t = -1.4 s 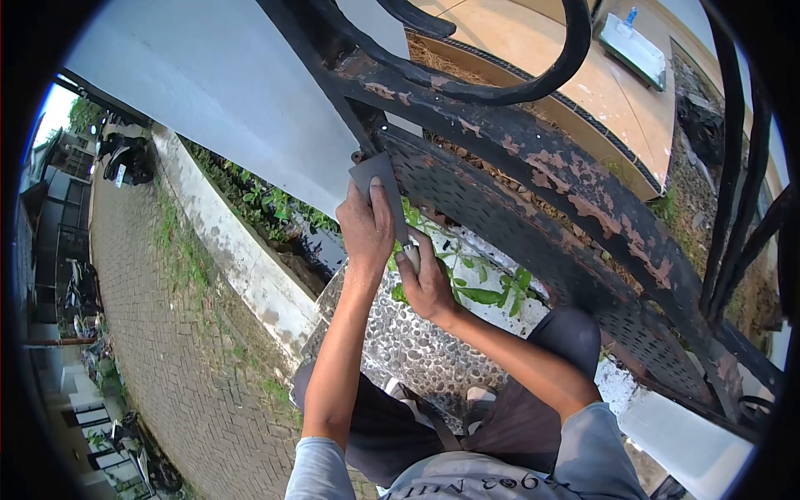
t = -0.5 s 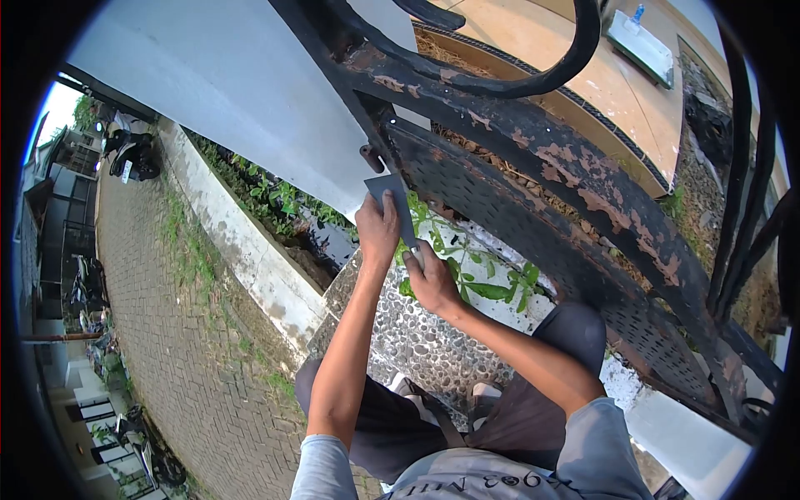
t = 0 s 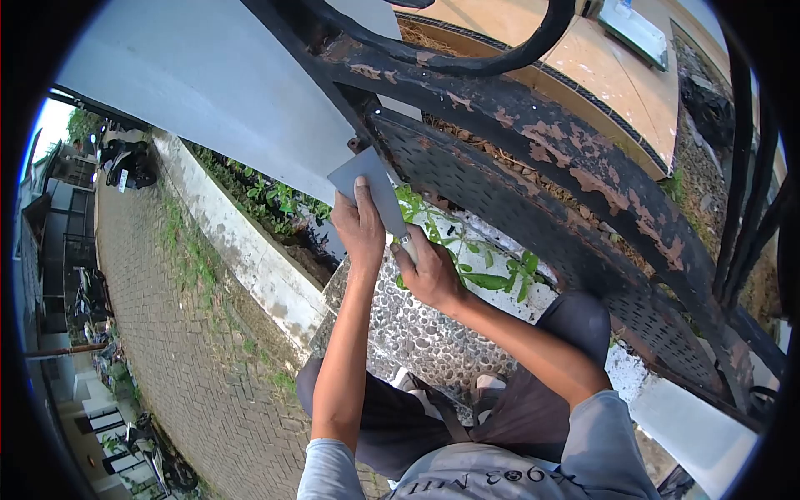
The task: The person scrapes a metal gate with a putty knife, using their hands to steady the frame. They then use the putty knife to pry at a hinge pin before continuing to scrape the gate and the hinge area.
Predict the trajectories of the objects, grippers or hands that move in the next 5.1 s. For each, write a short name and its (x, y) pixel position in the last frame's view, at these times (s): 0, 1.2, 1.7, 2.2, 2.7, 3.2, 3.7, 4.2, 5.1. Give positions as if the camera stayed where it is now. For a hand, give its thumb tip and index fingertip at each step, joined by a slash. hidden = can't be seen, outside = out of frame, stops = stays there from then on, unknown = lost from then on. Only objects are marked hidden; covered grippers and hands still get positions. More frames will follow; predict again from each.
metal putty knife: (390, 210) (401, 213) (398, 210) (411, 222) (409, 217) (407, 224) (395, 224) (424, 186) (408, 171)
left hand: (355, 176)/(370, 186) (372, 181)/(379, 190) (368, 180)/(378, 182) (384, 197)/(392, 202) (385, 191)/(392, 194) (380, 201)/(390, 199) (361, 203)/(374, 208) (347, 151)/(344, 144) (383, 159)/(348, 144)
right hand: (398, 250)/(403, 227) (405, 250)/(411, 232) (405, 249)/(411, 222) (417, 256)/(423, 238) (416, 253)/(422, 233) (418, 260)/(426, 241) (416, 259)/(415, 228) (442, 223)/(444, 205) (420, 209)/(424, 191)

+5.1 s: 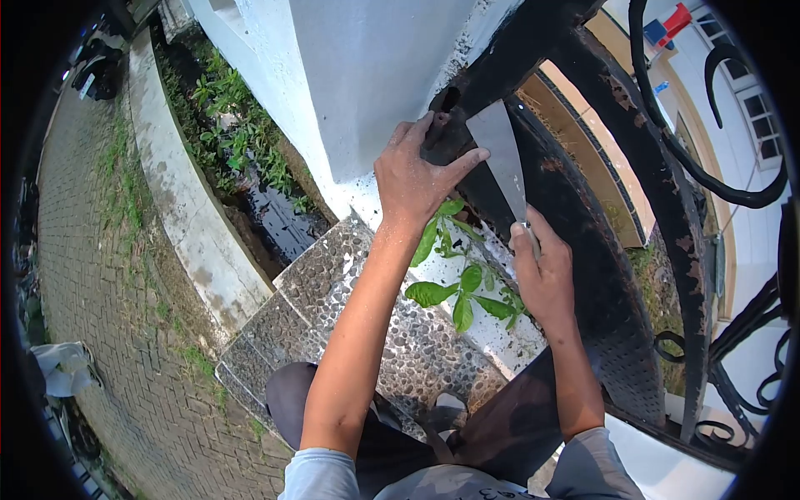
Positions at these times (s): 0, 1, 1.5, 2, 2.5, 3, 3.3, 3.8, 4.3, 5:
metal putty knife: (510, 181) (512, 182) (510, 182) (512, 191) (504, 186) (506, 190) (499, 188) stops
right hand: (516, 228)/(515, 208) (522, 222)/(517, 201) (521, 229)/(518, 207) (522, 233)/(517, 208) (514, 227)/(511, 204) (514, 231)/(510, 210) (505, 227)/(498, 210) (504, 227)/(501, 205) (500, 229)/(501, 206) (506, 233)/(496, 219)

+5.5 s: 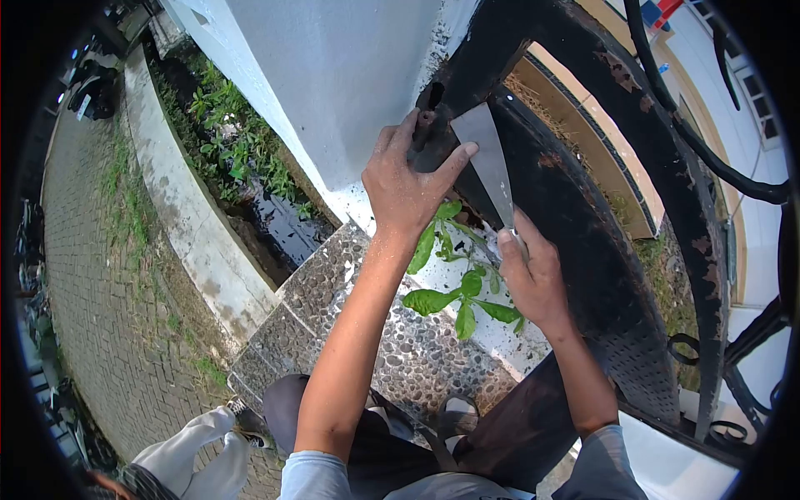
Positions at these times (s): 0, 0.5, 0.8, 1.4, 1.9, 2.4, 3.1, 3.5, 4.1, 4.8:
metal putty knife: (498, 186) (504, 186) (503, 184) (509, 184) (500, 181) (490, 176) (474, 159) (486, 160) (508, 232) (443, 209)
left hand: (469, 148)/(417, 114) (472, 150)/(421, 121) (473, 152)/(420, 120) (452, 138)/(422, 104) (446, 132)/(427, 100) (431, 132)/(419, 117) (421, 150)/(405, 127) (402, 142)/(388, 118) (433, 130)/(430, 115) (433, 122)/(429, 110)
right hand: (503, 233)/(496, 209) (510, 231)/(503, 209) (509, 228)/(504, 200) (515, 230)/(510, 197) (509, 225)/(505, 194) (500, 224)/(497, 196) (487, 205)/(480, 179) (501, 209)/(482, 188) (529, 264)/(522, 222) (485, 271)/(473, 216)

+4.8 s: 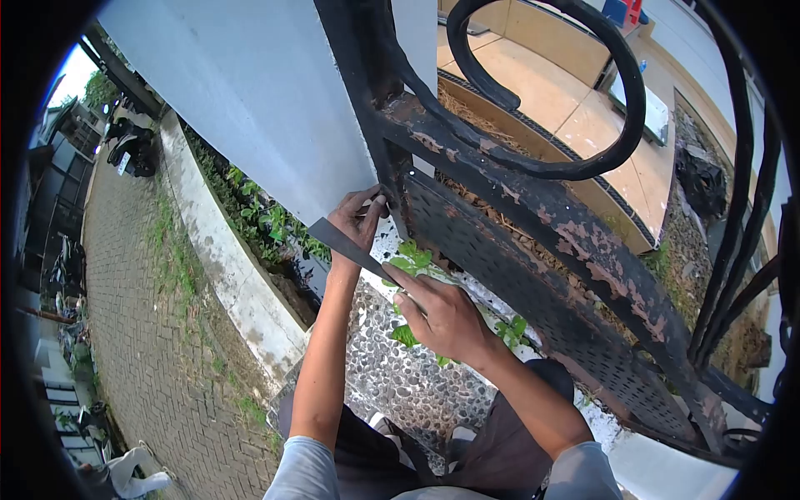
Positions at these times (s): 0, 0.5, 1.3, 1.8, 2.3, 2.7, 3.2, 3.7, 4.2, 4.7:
metal putty knife: (366, 261) (370, 270) (399, 245) (398, 241) (393, 238) (393, 239) (395, 239) (401, 235) (402, 230) (391, 168)
left hand: (380, 198)/(379, 188) (400, 176)/(370, 149) (390, 203)/(389, 202) (380, 198)/(387, 203) (375, 196)/(381, 184) (382, 191)/(385, 183) (385, 202)/(384, 187) (390, 195)/(382, 175) (394, 190)/(395, 184) (397, 178)/(389, 176)
right hand: (401, 299)/(390, 263) (394, 309)/(389, 265) (403, 288)/(413, 248) (401, 281)/(410, 242) (395, 274)/(404, 235) (391, 275)/(403, 235) (391, 285)/(402, 243) (397, 278)/(409, 237) (400, 279)/(408, 235) (364, 276)/(381, 233)

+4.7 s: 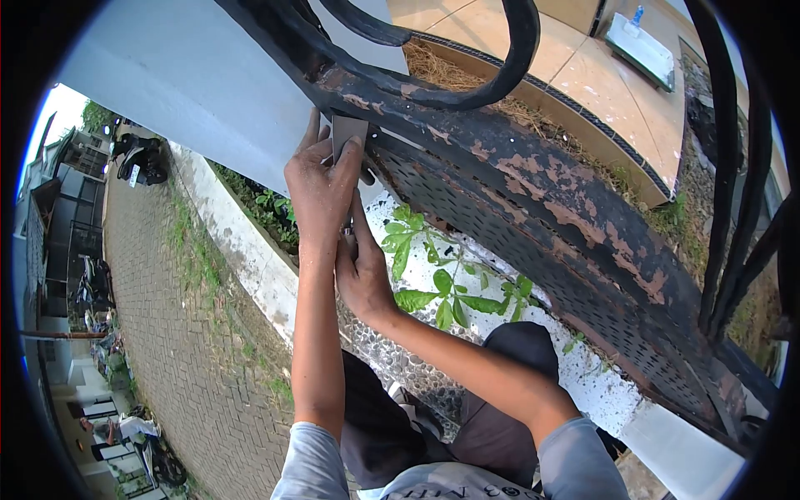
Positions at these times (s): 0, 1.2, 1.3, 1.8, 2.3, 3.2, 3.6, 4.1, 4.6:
metal putty knife: (350, 135) (344, 135) (347, 133) (343, 193) (356, 179) (365, 175) (295, 264) (287, 270) (291, 271)
left hand: (352, 143)/(350, 143) (345, 146)/(343, 145) (347, 145)/(346, 146) (330, 161)/(330, 156) (342, 149)/(341, 144) (353, 144)/(350, 157) (280, 159)/(291, 153) (360, 118)/(334, 111) (358, 118)/(329, 113)
right hand: (338, 243)/(354, 199) (325, 243)/(351, 195) (326, 243)/(352, 194) (331, 257)/(350, 205) (338, 242)/(360, 193) (352, 233)/(372, 181) (318, 306)/(312, 251) (310, 314)/(302, 260) (306, 311)/(303, 262)

